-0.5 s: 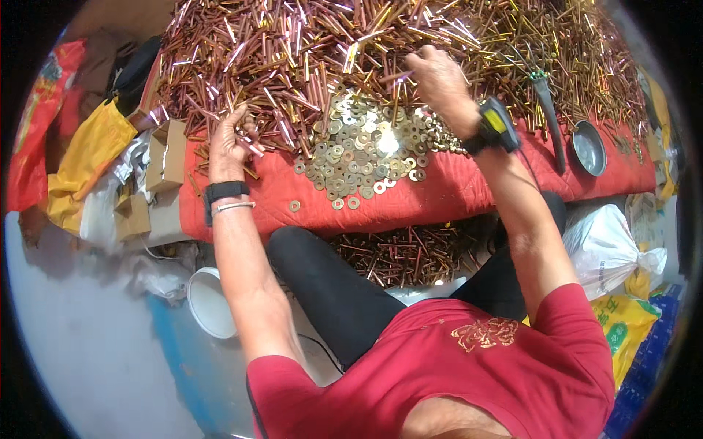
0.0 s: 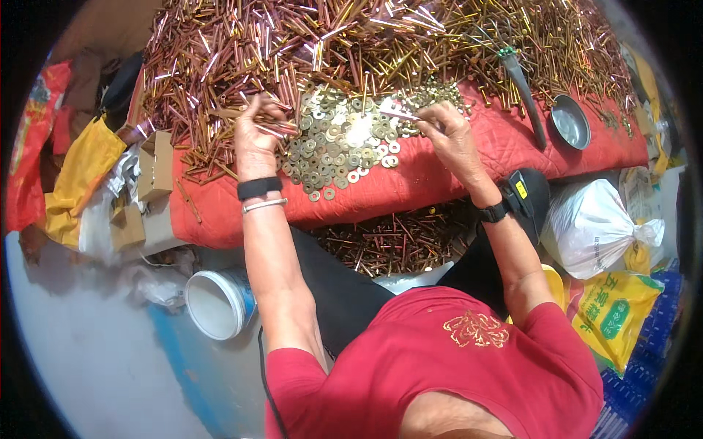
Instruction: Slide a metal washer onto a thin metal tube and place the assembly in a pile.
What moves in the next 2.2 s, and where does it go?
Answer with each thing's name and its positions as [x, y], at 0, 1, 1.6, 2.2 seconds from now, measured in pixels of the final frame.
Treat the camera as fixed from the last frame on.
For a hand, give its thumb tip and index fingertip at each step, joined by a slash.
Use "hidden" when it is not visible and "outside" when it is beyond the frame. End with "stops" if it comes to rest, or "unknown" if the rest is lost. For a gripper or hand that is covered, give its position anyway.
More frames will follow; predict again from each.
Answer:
bunch of thin copper-colored metal tubes: [267, 123] [304, 127] [330, 159] [338, 163]
thin pinkish metal tube: [402, 115] [344, 121] [339, 124] hidden
left hand: [255, 95]/[258, 97] [281, 108]/[291, 104] [331, 133]/[332, 131] [349, 145]/[347, 138]
right hand: [425, 125]/[425, 120] [384, 84]/[375, 79] [413, 152]/[410, 149] [410, 148]/[409, 145]

